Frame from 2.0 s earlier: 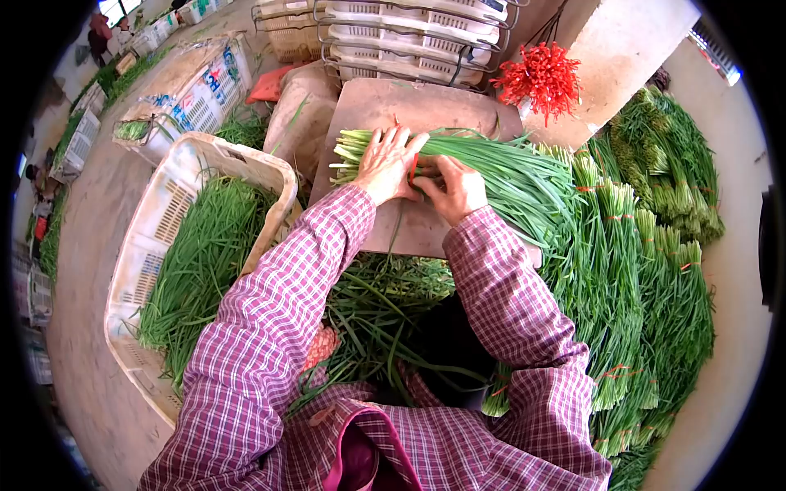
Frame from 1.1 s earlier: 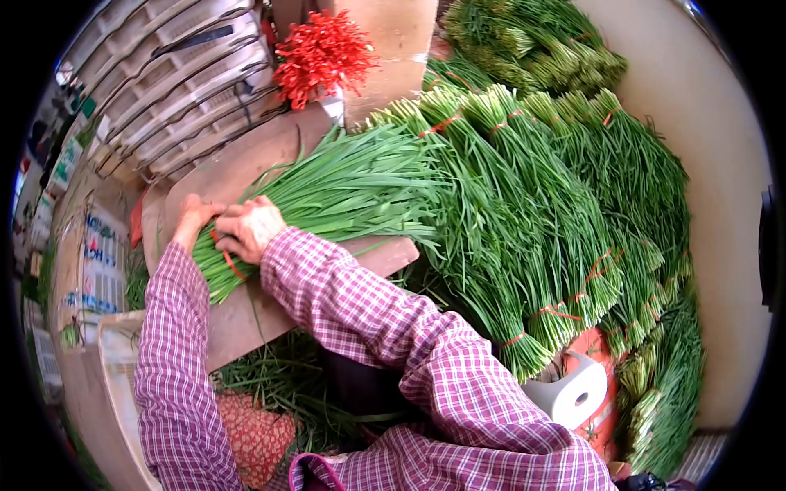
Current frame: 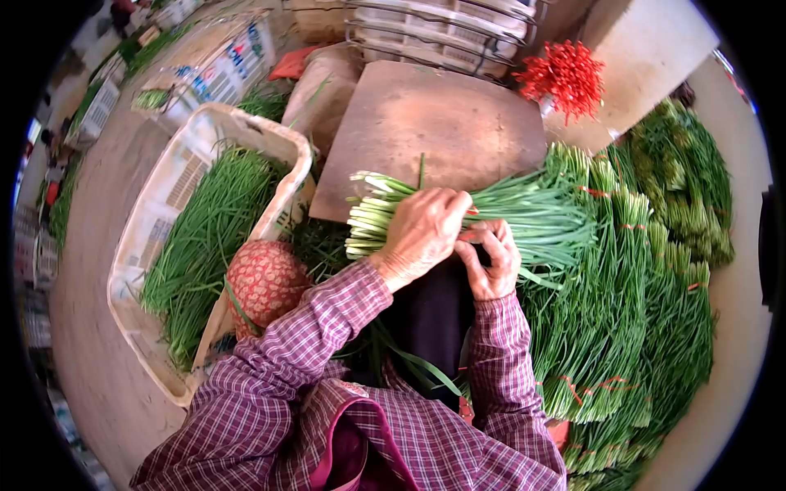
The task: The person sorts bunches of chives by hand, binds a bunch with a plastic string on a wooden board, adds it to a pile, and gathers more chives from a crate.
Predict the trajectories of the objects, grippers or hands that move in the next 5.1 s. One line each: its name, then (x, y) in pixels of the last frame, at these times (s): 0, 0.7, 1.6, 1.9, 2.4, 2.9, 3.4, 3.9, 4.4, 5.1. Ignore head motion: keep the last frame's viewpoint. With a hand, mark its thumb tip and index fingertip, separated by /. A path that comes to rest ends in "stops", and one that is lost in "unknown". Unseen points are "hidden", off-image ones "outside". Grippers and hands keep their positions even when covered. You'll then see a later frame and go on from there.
bundle of green chives: (473, 221) (472, 223) (479, 225) (480, 225) (478, 224) (479, 224) (482, 222) (480, 218) (470, 184) (474, 190)
red plastic string: (470, 212) (453, 204) (448, 206) (448, 207) (448, 205) (449, 206) (450, 206) (440, 189) (429, 169) (429, 173)
left hand: (461, 209)/(458, 208) (441, 194)/(443, 188) (441, 193)/(445, 188) (441, 199)/(444, 191) (440, 197)/(442, 189) (440, 193)/(443, 188) (441, 245)/(450, 203) (436, 249)/(440, 184) (416, 211)/(427, 143) (415, 157)/(406, 141)
right hand: (460, 246)/(463, 236) (453, 214)/(463, 213) (449, 211)/(461, 212) (448, 213)/(460, 214) (450, 211)/(460, 211) (450, 212)/(461, 213) (449, 217)/(464, 214) (450, 197)/(457, 192) (432, 144)/(441, 142) (438, 147)/(436, 148)

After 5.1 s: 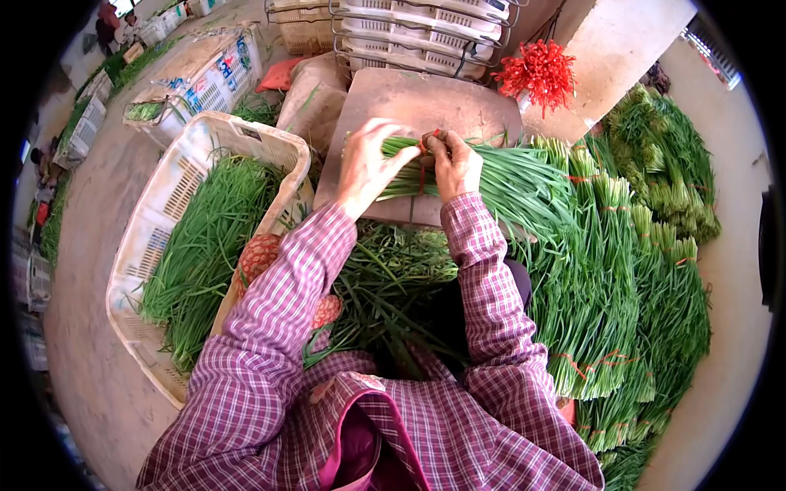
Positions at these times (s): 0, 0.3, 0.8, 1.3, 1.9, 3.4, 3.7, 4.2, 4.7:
bundle of green chives: (464, 174) (456, 174) (455, 171) (390, 218) (426, 65) (487, 173) (477, 169) stops
red plastic string: (424, 162) (422, 166) (434, 158) (423, 200) (424, 138) (467, 164) (447, 152) (441, 150) (442, 161)
left hand: (413, 146)/(403, 134) (386, 205)/(384, 210) (356, 190)/(364, 198) (352, 148)/(444, 159) (421, 61)/(418, 41) (427, 209)/(440, 128) (401, 192)/(416, 139) (425, 187)/(427, 145) (430, 179)/(426, 146)
right hand: (430, 139)/(428, 140) (435, 135)/(426, 138) (447, 138)/(439, 139) (470, 186)/(448, 197) (467, 98)/(458, 101) (465, 134)/(460, 142) (453, 112)/(445, 115) (446, 110)/(439, 114) (441, 143)/(437, 148)

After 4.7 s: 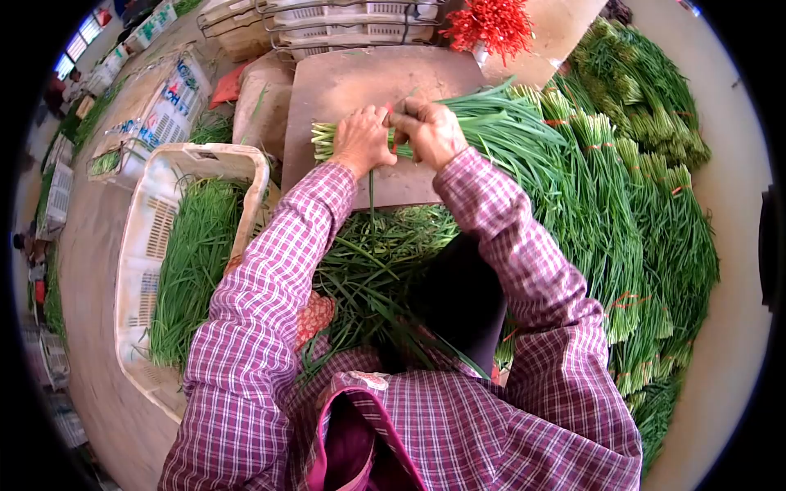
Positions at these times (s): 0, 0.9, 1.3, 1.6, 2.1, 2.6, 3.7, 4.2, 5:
bundle of green chives: (440, 133) (441, 124) (433, 93) (423, 40) (632, 173) (600, 190) (577, 206) (577, 206) hidden
red plastic string: (393, 137) (392, 155) (315, 53) (282, 5) (644, 176) (593, 136) (583, 140) (583, 140) hidden
red plastic string: hidden hidden hidden hidden hidden hidden hidden (442, 142) (503, 141)
left hand: (393, 156)/(380, 122) (387, 149)/(387, 110) (306, 58)/(347, 17) (253, 4)/outside (600, 117)/(680, 125) (358, 96)/(378, 47) (236, 193)/(230, 162) (201, 308)/(184, 292) (234, 349)/(206, 338)
right hand: (390, 118)/(387, 124) (471, 152)/(493, 152) (480, 177)/(489, 171) (534, 240)/(561, 182) (643, 204)/(681, 160) (588, 146)/(606, 133) (469, 152)/(466, 147) (444, 147)/(447, 153) (518, 58)/(510, 59)

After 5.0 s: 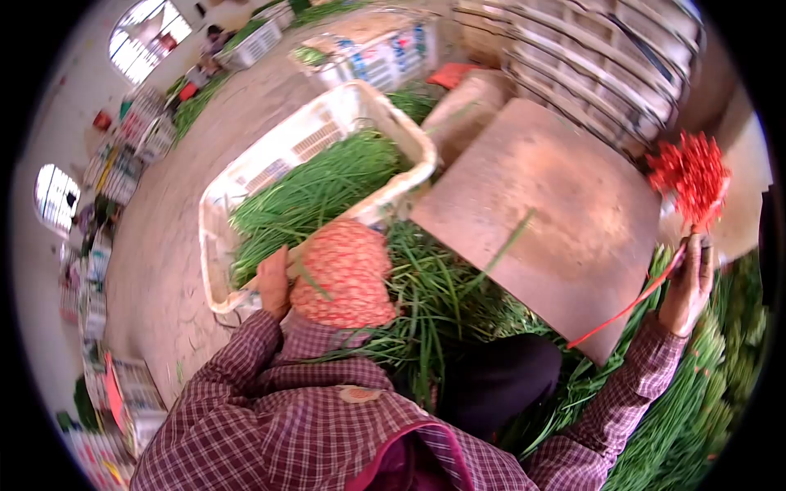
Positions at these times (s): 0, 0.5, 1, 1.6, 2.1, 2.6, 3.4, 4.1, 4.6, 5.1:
red plastic string: (632, 307) (542, 215) (554, 222) stops
handful of loose chives: hidden hidden (262, 239) (261, 263) (254, 203) (267, 255) (242, 236) (251, 130) (525, 202) (439, 320)
left hand: (295, 271)/(282, 245) (233, 260)/(216, 240) (210, 276)/(199, 267) (213, 276)/(200, 269) (213, 258)/(207, 243) (213, 260)/(200, 245) (210, 259)/(197, 244) (249, 193)/(259, 127) (374, 326)/(413, 241) (121, 241)/(273, 63)
right hand: (696, 238)/(690, 233) (526, 143)/(533, 137) (247, 272)/(238, 233) (248, 282)/(247, 262) (234, 204)/(237, 191) (249, 279)/(248, 256) (231, 251)/(233, 240) (186, 128)/(196, 107) unknown

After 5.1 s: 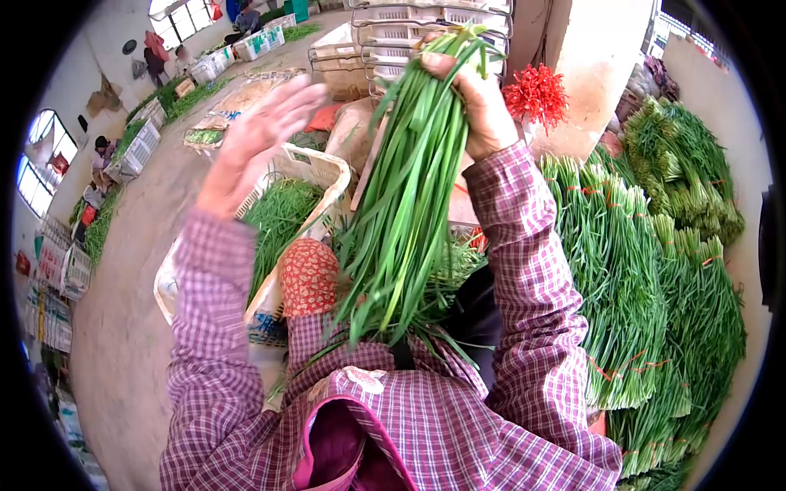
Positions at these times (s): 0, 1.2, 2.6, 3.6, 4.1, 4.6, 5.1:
handful of loose chives: (411, 184) (307, 210) (288, 259) (283, 259) (284, 261) stops
left hand: (274, 124)/(307, 79) (319, 295)/(321, 249) (256, 319)/(269, 278) (262, 309)/(268, 276) (264, 310)/(264, 283) (275, 303)/(272, 278) (284, 303)/(263, 267)
right hand: (431, 62)/(426, 44) (312, 187)/(336, 151) (400, 172)/(388, 177) (372, 232)/(384, 207) (369, 225)/(366, 223) (377, 192)/(378, 182) (314, 219)/(324, 218)

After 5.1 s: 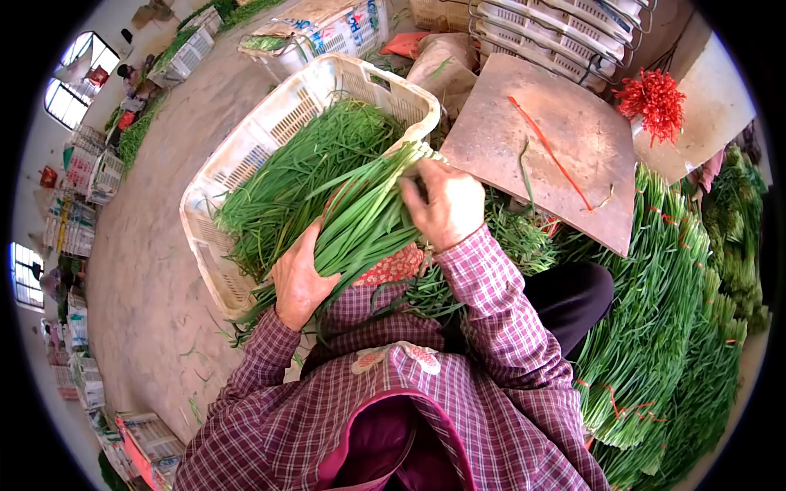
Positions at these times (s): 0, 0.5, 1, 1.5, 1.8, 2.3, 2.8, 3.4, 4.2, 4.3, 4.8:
handful of loose chives: (356, 223) (377, 231) (383, 230) (381, 223) (379, 222) (382, 222) (392, 230) (396, 240) (400, 248) (400, 247) (352, 208)
left hand: (337, 267)/(319, 218) (344, 270)/(332, 222) (344, 269)/(331, 220) (341, 262)/(329, 220) (341, 262)/(328, 219) (346, 267)/(325, 224) (353, 265)/(334, 228) (345, 264)/(340, 232) (344, 265)/(345, 234) (345, 266)/(345, 235) (327, 265)/(315, 229)
right hand: (404, 178)/(418, 178) (466, 166)/(469, 145) (466, 127)/(467, 123) (451, 214)/(482, 205) (438, 200)/(448, 198) (478, 199)/(492, 194) (506, 182)/(511, 174) (508, 176)/(511, 169) (467, 192)/(466, 184) (471, 192)/(469, 185) (575, 220)/(582, 221)

